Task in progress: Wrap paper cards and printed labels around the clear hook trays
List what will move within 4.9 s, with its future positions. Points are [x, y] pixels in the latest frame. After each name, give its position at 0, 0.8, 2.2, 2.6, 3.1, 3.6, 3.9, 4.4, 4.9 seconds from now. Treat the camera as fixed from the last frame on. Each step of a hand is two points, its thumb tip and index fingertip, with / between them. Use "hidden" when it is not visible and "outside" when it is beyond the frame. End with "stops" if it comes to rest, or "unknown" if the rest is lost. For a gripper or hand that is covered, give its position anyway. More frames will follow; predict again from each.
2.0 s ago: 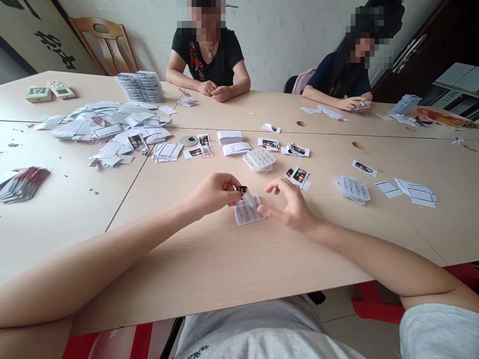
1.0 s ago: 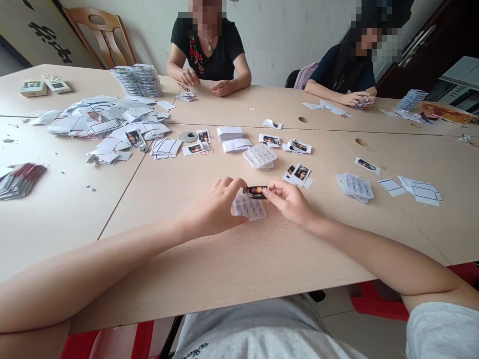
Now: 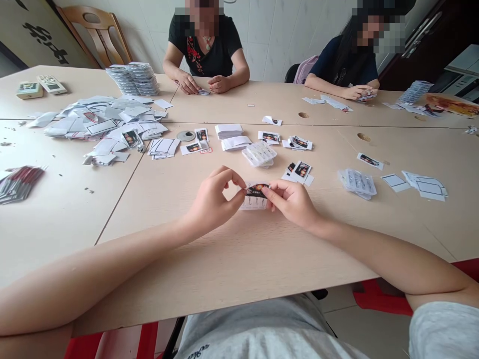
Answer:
left hand: [244, 191]/[243, 190] [251, 187]/[241, 192] [250, 191]/[243, 199] [249, 191]/[242, 199] [250, 191]/[243, 199] [250, 192]/[243, 200] [249, 189]/[242, 197] [249, 186]/[246, 185] [258, 193]/[260, 204]
right hand: [264, 190]/[265, 199] [264, 189]/[266, 198] [264, 192]/[277, 202] [264, 192]/[277, 202] [264, 192]/[277, 202] [264, 193]/[279, 202] [265, 188]/[287, 201] [269, 188]/[286, 204] [267, 185]/[270, 201]

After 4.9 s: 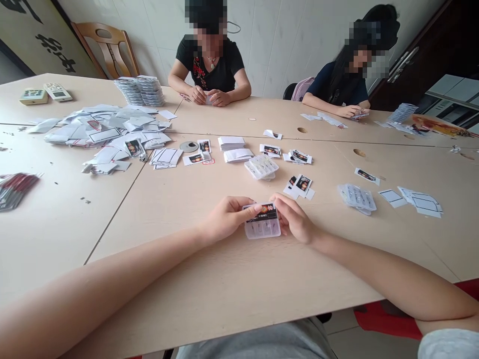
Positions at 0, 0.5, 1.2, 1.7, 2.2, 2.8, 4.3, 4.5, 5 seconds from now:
clear plastic hook tray: [262, 221] [270, 217] [272, 219] [271, 220] [271, 213] [261, 132] [253, 133] stops
black printed label: [261, 212] [269, 207] [271, 209] [270, 210] [268, 201] [264, 132] [257, 133] stops
clear plastic hook tray: [262, 166] [262, 166] [262, 166] [262, 166] [262, 166] [262, 166] [257, 173] [242, 201] [242, 201]
left hand: [264, 207]/[265, 218] [265, 211]/[260, 219] [265, 215]/[258, 220] [264, 205]/[258, 216] [259, 197]/[256, 208] [255, 206]/[255, 206] [262, 227]/[261, 228] [265, 258]/[262, 261] [264, 254]/[261, 252]
right hand: [273, 199]/[274, 215] [273, 194]/[270, 215] [272, 204]/[256, 196] [272, 205]/[252, 203] [272, 199]/[264, 200] [270, 128]/[269, 133] [260, 189]/[251, 172] [239, 199]/[235, 185] [273, 155]/[270, 141]

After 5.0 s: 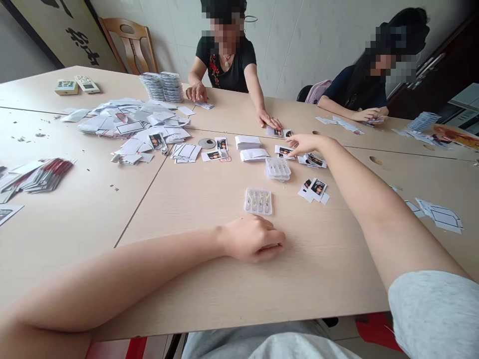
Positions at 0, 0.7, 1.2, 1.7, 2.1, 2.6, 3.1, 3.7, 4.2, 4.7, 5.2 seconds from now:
black printed label: [318, 187] [323, 185] [300, 204] [287, 197] [286, 198] [290, 198] [293, 191] [284, 196] [288, 200] [284, 206] [283, 205]
white label backing paper: [317, 190] [321, 187] [297, 206] [286, 208] [283, 211] [283, 209] [286, 198] [281, 206] [284, 214] stops
left hand: [280, 252]/[276, 250] [280, 246]/[277, 247] [282, 218]/[276, 212] [279, 215]/[275, 218] [276, 208]/[269, 215] [275, 204]/[265, 212] [274, 199]/[270, 207] [269, 207]/[275, 204] [267, 214]/[271, 215] [265, 216]/[273, 216] [273, 215]/[277, 214]
right hand: [288, 156]/[286, 142] [315, 195]/[315, 166] [291, 219]/[297, 199] [285, 212]/[288, 208] [287, 206]/[283, 207] [293, 201]/[284, 205] [292, 204]/[283, 197] [284, 209]/[276, 207] [287, 209]/[285, 213] [286, 210]/[286, 214] [281, 212]/[283, 220]

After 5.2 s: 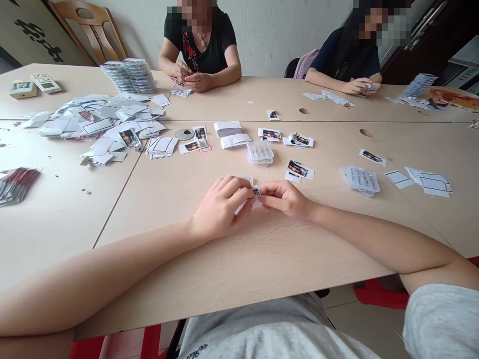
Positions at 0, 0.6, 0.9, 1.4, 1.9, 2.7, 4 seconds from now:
black printed label: [255, 191] [249, 192] [246, 189] [247, 187] [244, 185] [238, 180] [234, 175]
white label backing paper: [254, 200] [249, 204] [250, 203] [253, 206] [249, 205] [246, 204] [197, 168]
left hand: [250, 202]/[253, 201] [245, 192]/[242, 198] [246, 190]/[244, 196] [247, 195]/[244, 200] [244, 182]/[239, 193] [238, 171]/[234, 184] [233, 177]/[234, 177]
right hand: [259, 199]/[263, 206] [260, 201]/[271, 206] [259, 208]/[269, 211] [260, 196]/[267, 211] [258, 201]/[268, 210] [259, 201]/[265, 210] [227, 145]/[228, 148]

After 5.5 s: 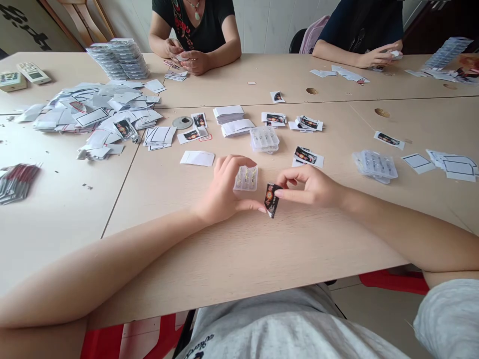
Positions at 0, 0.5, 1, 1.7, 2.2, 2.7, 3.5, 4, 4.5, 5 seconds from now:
clear plastic hook tray: [245, 178] [245, 178] [245, 178] [245, 178] [244, 177] [256, 187] [259, 184] [262, 187] stops
black printed label: [272, 198] [267, 177] [264, 178] [263, 185] [268, 170] [257, 177] [260, 174] stops
left hand: [268, 217]/[255, 169] [253, 183]/[253, 185] [254, 183]/[250, 187] [252, 187]/[250, 189] [246, 183]/[241, 162] [262, 195]/[251, 168] [250, 172]/[243, 178] [251, 174]/[243, 183] stops
right hand: [275, 196]/[280, 198] [275, 177]/[280, 186] [276, 175]/[278, 185] [273, 184]/[275, 187] [276, 167]/[275, 173] [266, 173]/[272, 183] [270, 172]/[276, 184] [270, 173]/[278, 184] stops

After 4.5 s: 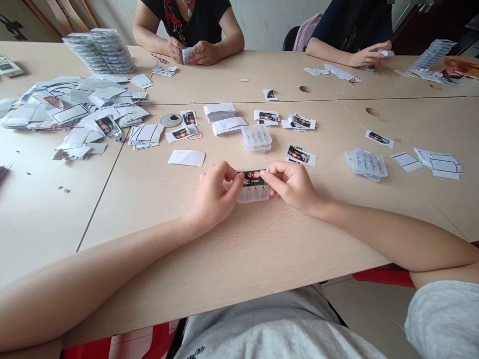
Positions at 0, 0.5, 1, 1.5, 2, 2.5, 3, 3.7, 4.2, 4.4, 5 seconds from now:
clear plastic hook tray: [253, 188] [253, 190] [254, 190] [254, 190] [255, 188] [255, 190] [251, 202] [258, 197] [256, 195] [255, 195] [251, 192]
black printed label: [253, 178] [253, 179] [254, 179] [253, 179] [254, 177] [253, 179] [249, 190] [256, 184] [255, 181] [254, 183] [249, 181]
left hand: [242, 176]/[234, 185] [241, 176]/[235, 186] [241, 177]/[235, 187] [241, 177]/[235, 186] [241, 175]/[233, 185] [245, 175]/[237, 180] [256, 181]/[252, 195] [255, 183]/[253, 191] [255, 189]/[252, 189] [254, 188]/[252, 190] [241, 172]/[225, 191]
right hand: [260, 174]/[272, 186] [261, 175]/[273, 187] [262, 175]/[273, 187] [262, 175]/[274, 188] [262, 174]/[288, 189] [265, 175]/[290, 189] [258, 179]/[262, 186] [254, 186]/[261, 196] [254, 191]/[256, 191] [260, 174]/[259, 193] [265, 163]/[262, 193]

